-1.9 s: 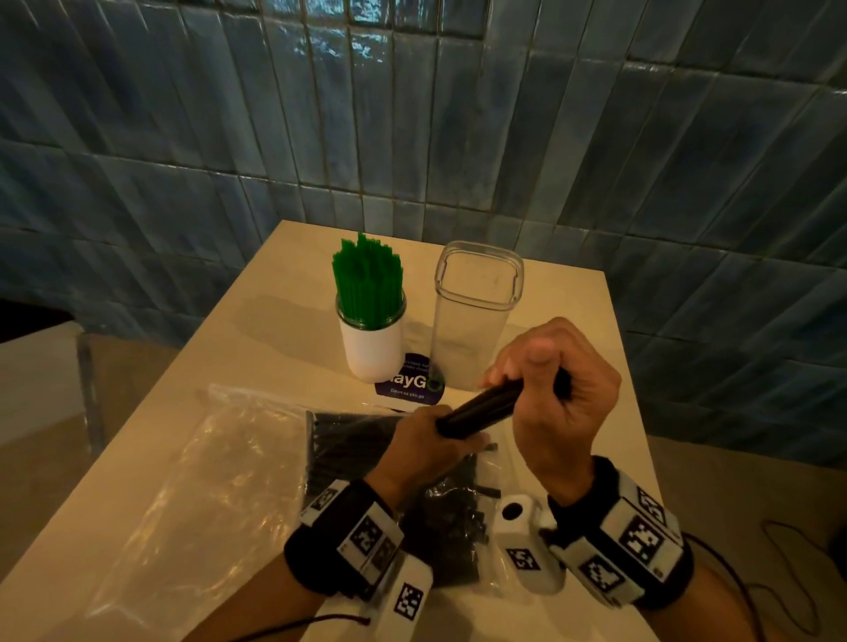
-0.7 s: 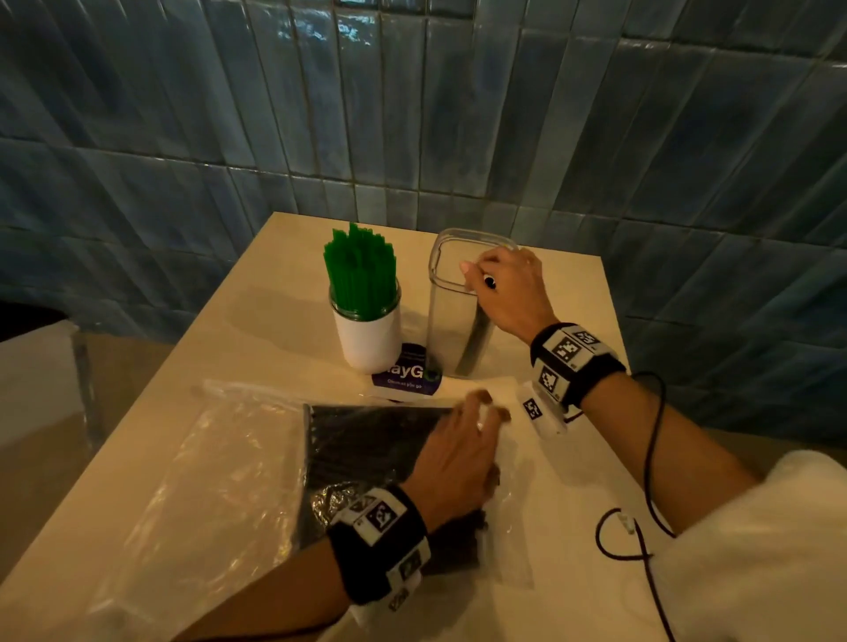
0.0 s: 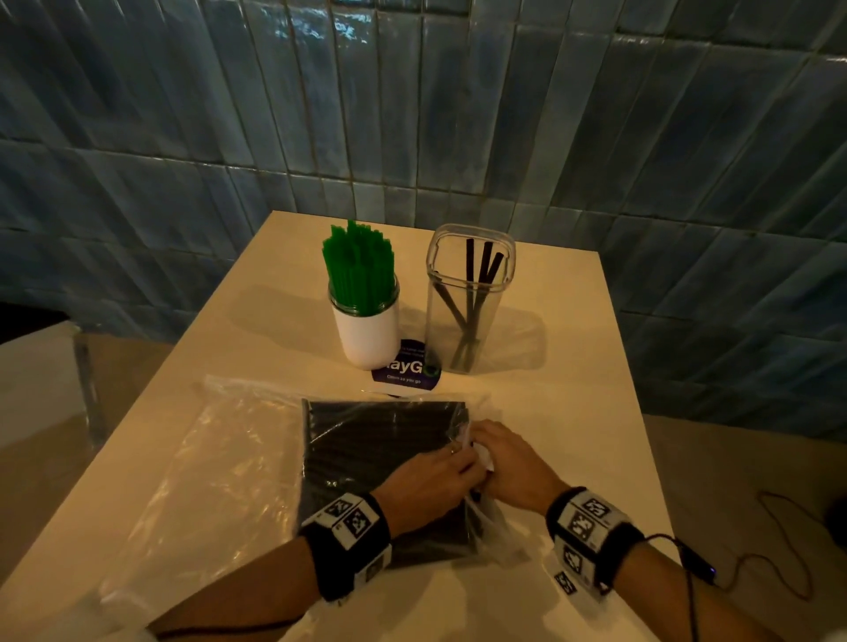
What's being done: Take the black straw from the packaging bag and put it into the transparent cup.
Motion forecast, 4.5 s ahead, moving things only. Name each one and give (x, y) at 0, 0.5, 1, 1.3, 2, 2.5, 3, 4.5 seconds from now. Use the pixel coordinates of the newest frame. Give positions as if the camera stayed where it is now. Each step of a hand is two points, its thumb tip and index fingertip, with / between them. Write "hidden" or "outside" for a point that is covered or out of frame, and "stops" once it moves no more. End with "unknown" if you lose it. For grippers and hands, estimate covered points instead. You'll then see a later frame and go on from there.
bunch of black straws: hidden hidden hidden (498, 449) (578, 406) (489, 393) (542, 222) hidden
left hand: (470, 488)/(486, 462) (449, 509)/(465, 488) (457, 507)/(472, 484) (461, 488)/(474, 437) (474, 469)/(442, 386) (453, 415)/(451, 402) (510, 310)/(464, 253) (480, 474)/(496, 445)
right hand: (471, 479)/(458, 448) (452, 459)/(448, 454) (451, 456)/(450, 443) (518, 453)/(516, 447) (646, 420)/(637, 422) (506, 354)/(496, 338) (681, 2)/(637, 85) (504, 448)/(495, 445)

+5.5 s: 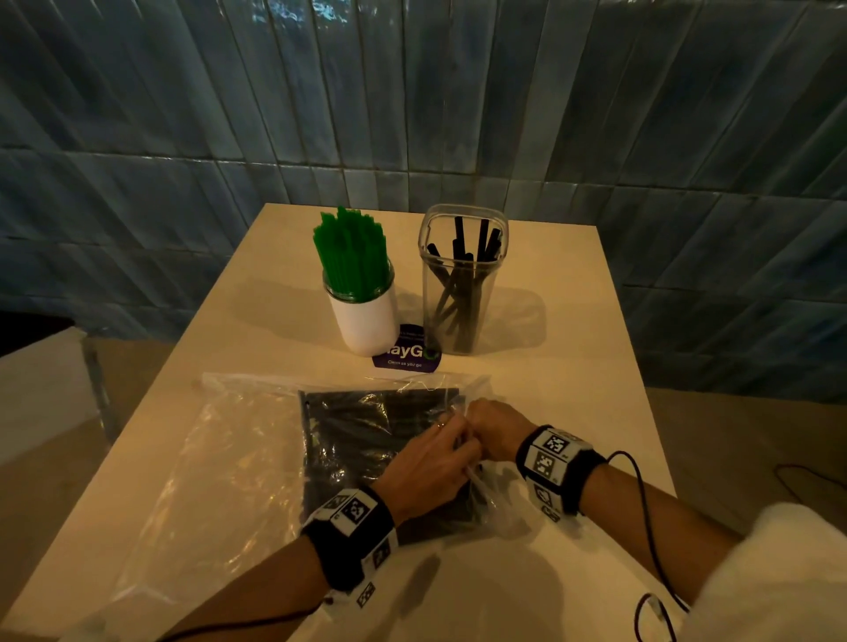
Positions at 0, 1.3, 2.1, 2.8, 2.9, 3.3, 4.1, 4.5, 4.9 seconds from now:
transparent plastic cup: (459, 283) (459, 283) (459, 283) (460, 281) (462, 285) (467, 327) (493, 334) (495, 349) (491, 343)
bunch of black straws: hidden (616, 396) (499, 367) (617, 190) (608, 182) (508, 309) (476, 356) hidden hidden
left hand: (478, 468)/(477, 460) (471, 457)/(447, 399) (497, 384)/(489, 364) (455, 276)/(439, 265) (455, 291)/(442, 284) (453, 373)/(452, 343) (473, 386)/(467, 368) (489, 401)/(490, 370) (486, 389)/(486, 367)
right hand: (460, 444)/(458, 435) (671, 409)/(673, 414) (483, 312)/(503, 287) (840, 33)/(752, 103) (833, 11)/(746, 85) (575, 206)/(552, 261) (455, 337)/(474, 349) (505, 379)/(503, 355) (493, 362)/(482, 345)

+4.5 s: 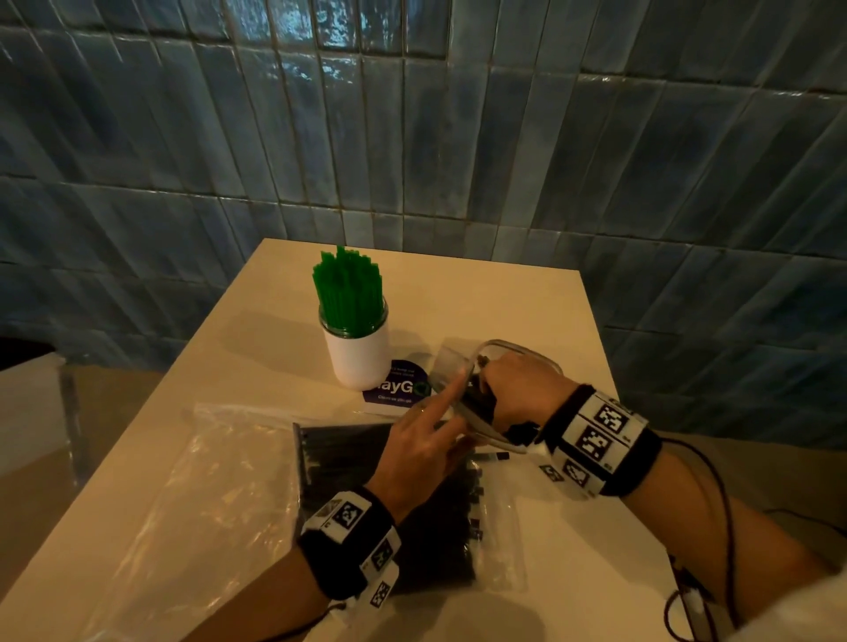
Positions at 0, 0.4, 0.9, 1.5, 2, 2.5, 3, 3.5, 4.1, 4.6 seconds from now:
transparent plastic cup: (484, 387) (480, 381) (454, 335) stops
bunch of black straws: hidden hidden hidden hidden hidden hidden hidden (456, 467) (477, 475) (597, 457)
left hand: (478, 439)/(479, 407) (475, 426)/(476, 404) (446, 346)/(433, 317) (444, 442)/(425, 406) (443, 504)/(477, 448) (435, 485)/(446, 441) (450, 483)/(450, 444) (451, 475)/(448, 431) (442, 478)/(439, 450) (444, 492)/(434, 446)
right hand: (494, 417)/(491, 393) (482, 400)/(472, 383) (430, 321)/(445, 339) (512, 345)/(507, 338) (481, 498)/(465, 506) (450, 487)/(440, 455) (439, 480)/(435, 444) (456, 478)/(458, 464) (498, 488)/(490, 460) (624, 469)/(618, 472)

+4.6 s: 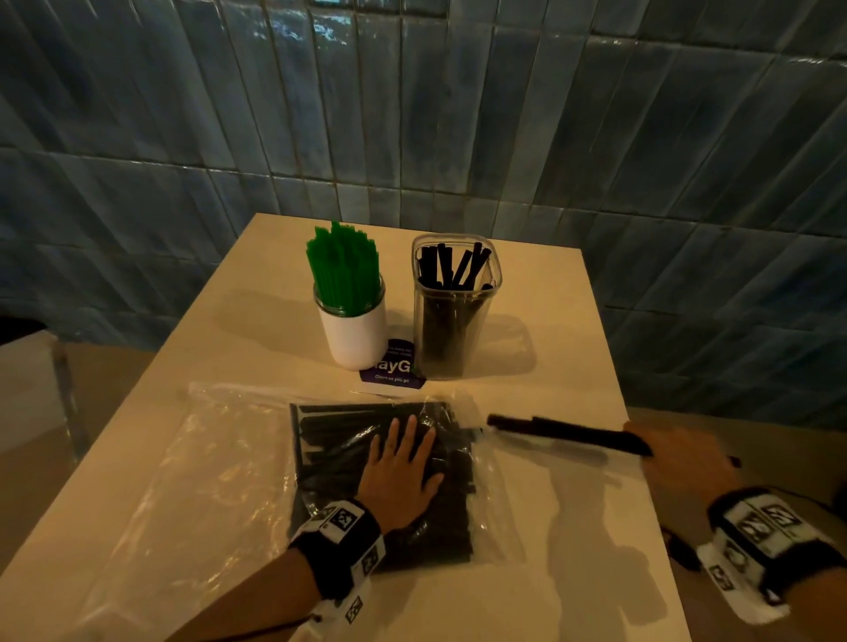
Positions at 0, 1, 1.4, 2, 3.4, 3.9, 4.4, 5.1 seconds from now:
bunch of black straws: (596, 437) (483, 411) (522, 327) (471, 257) hidden hidden hidden hidden
left hand: (441, 471)/(431, 426) (473, 420)/(467, 410) (523, 380)/(498, 333) (457, 348)/(438, 282) (407, 471)/(403, 450) (394, 470)/(388, 435) (398, 475)/(383, 427) (411, 470)/(383, 427)
right hand: (622, 449)/(616, 452) (467, 389)/(469, 376) (604, 206)/(554, 251) (458, 190)/(452, 234) (447, 467)/(448, 441) (460, 444)/(467, 442) (466, 454)/(475, 448) (657, 453)/(663, 473)

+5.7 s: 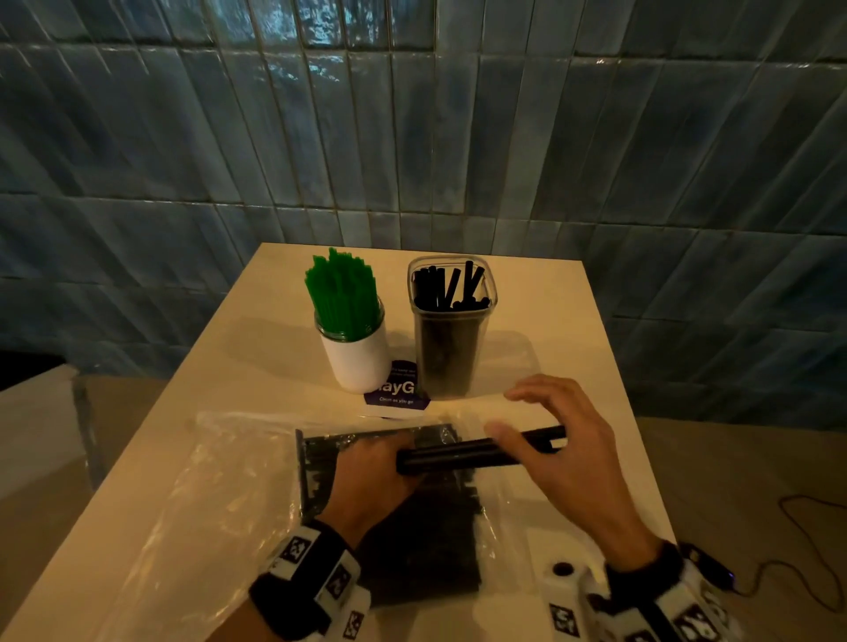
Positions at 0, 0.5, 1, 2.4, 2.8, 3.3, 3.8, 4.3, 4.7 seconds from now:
transparent plastic cup: (449, 328) (449, 328) (449, 328) (464, 386) (473, 379) (470, 380) (465, 377) (464, 378) (475, 378)
bunch of black straws: (470, 453) (513, 403) (588, 354) (505, 379) (447, 398) hidden hidden hidden hidden
left hand: (426, 456)/(427, 439) (508, 446)/(504, 399) (450, 342)/(441, 239) (477, 439)/(444, 346) (474, 434)/(441, 344) (480, 443)/(434, 337) (482, 434)/(439, 328) (484, 431)/(445, 328) (484, 441)/(462, 338)
right hand: (492, 429)/(504, 403) (552, 348)/(543, 351) (689, 293)/(679, 294) (468, 357)/(470, 365) (427, 413)/(423, 386) (453, 396)/(446, 375) (453, 396)/(450, 357) (477, 378)/(470, 361) (442, 382)/(445, 375)

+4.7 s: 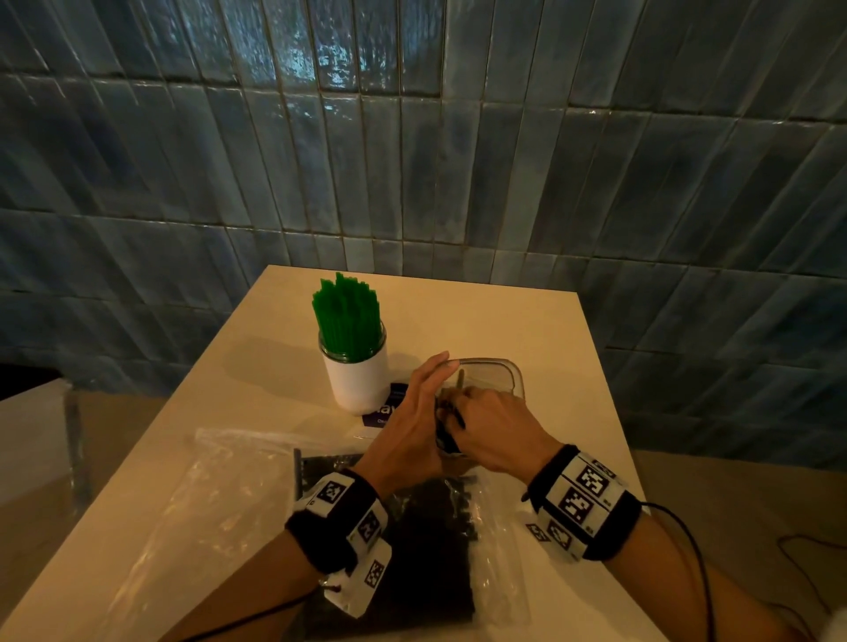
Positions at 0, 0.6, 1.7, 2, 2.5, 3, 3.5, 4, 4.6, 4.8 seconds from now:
transparent plastic cup: (472, 401) (465, 403) (446, 347) stops
bunch of black straws: hidden hidden hidden hidden hidden hidden hidden (554, 527) (472, 505) (458, 443)
left hand: (481, 463)/(462, 361) (483, 457)/(456, 357) (472, 553)/(510, 505) (472, 551)/(482, 509) (462, 565)/(457, 545) (465, 564)/(463, 545) (413, 588)/(367, 484) (407, 585)/(369, 540) (432, 519)/(431, 468) (433, 463)/(425, 437)
right hand: (441, 404)/(444, 398) (484, 370)/(481, 365) (451, 338)/(446, 318) (451, 348)/(448, 320) (444, 532)/(431, 506) (437, 522)/(439, 521) (452, 539)/(447, 507) (617, 579)/(605, 574) (493, 545)/(492, 512) (462, 427)/(474, 392)

